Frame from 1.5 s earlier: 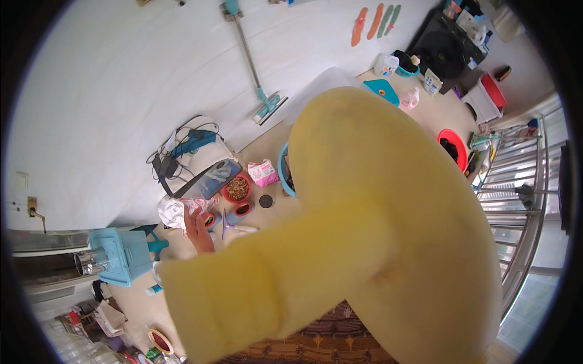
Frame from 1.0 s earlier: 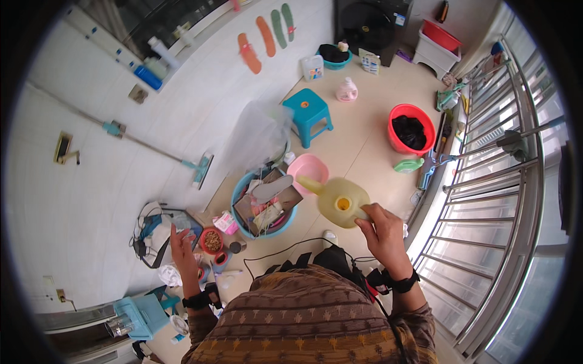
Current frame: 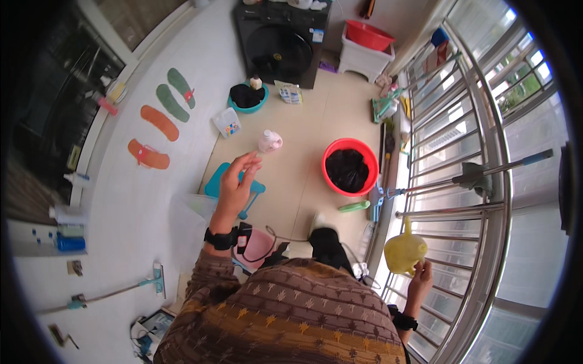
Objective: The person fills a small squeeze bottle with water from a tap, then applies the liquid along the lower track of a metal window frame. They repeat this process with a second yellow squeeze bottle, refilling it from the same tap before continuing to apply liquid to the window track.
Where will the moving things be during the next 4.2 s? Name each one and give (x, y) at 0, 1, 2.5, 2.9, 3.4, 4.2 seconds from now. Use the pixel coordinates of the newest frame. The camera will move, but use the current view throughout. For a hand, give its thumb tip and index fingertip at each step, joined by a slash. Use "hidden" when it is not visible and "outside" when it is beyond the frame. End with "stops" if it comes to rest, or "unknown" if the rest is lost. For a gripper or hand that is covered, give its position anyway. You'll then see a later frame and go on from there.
yellow squeeze bottle: (404, 253) (404, 105) (377, 34) (366, 40) (362, 40) (362, 38)
left hand: (253, 168)/(254, 153) (299, 22)/(302, 21) (374, 0)/outside (377, 4)/(380, 1) stops
right hand: (420, 263)/(419, 263) (416, 113)/(417, 113) (383, 33)/(383, 34) (369, 38)/(369, 39) (366, 37)/(365, 39) (365, 36)/(365, 37)

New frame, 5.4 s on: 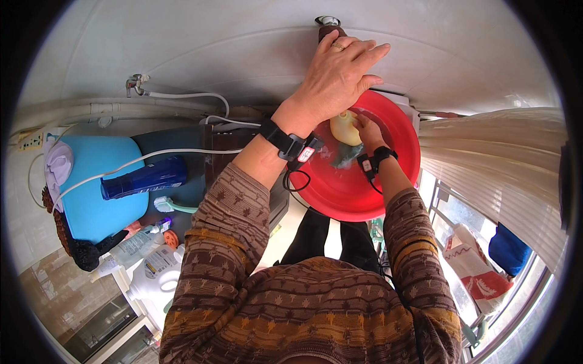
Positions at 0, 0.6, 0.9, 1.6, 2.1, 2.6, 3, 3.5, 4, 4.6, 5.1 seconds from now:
left hand: (376, 79)/(388, 48) (375, 78)/(385, 47) (374, 77)/(383, 47) (368, 75)/(385, 50) (353, 70)/(388, 50) (351, 72)/(393, 55) (348, 75)/(392, 57) (348, 76)/(391, 57) (344, 74)/(386, 54) (343, 79)/(386, 58) (321, 84)/(370, 67)

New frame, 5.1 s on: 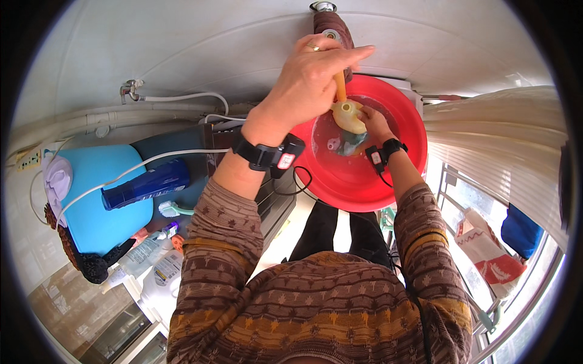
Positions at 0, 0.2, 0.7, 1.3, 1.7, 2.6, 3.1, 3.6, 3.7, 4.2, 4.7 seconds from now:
yellow squeeze bottle: (349, 116) (354, 122) (364, 165) (379, 203) (434, 352) outside outside outside outside stops
left hand: (322, 71)/(372, 50) (312, 75)/(357, 50) (343, 139)/(345, 131) (351, 139)/(367, 133) (466, 235)/(467, 228) (490, 343)/(493, 344) (497, 339)/(499, 338) stops
right hand: (357, 115)/(359, 110) (363, 123)/(365, 118) (378, 178)/(383, 168) (390, 228)/(393, 213) (429, 361)/(435, 354) outside outside outside outside outside outside

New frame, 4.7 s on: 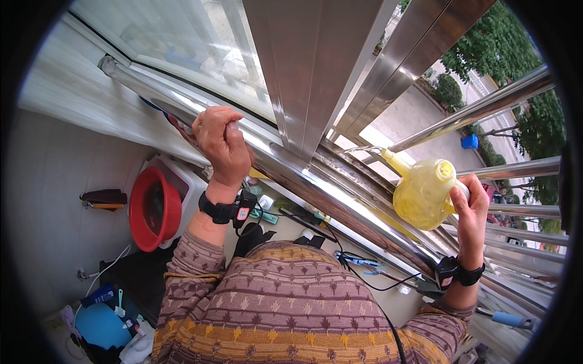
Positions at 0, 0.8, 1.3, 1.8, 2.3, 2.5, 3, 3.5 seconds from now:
yellow squeeze bottle: (425, 193) (433, 198) (439, 205) (440, 206) (432, 194) (429, 190) (423, 186) (415, 183)
right hand: (450, 186)/(453, 192) (459, 191)/(461, 198) (464, 197)/(466, 204) (463, 198)/(465, 205) (457, 187)/(460, 194) (455, 182)/(458, 190) (449, 177)/(453, 186) (439, 173)/(446, 182)

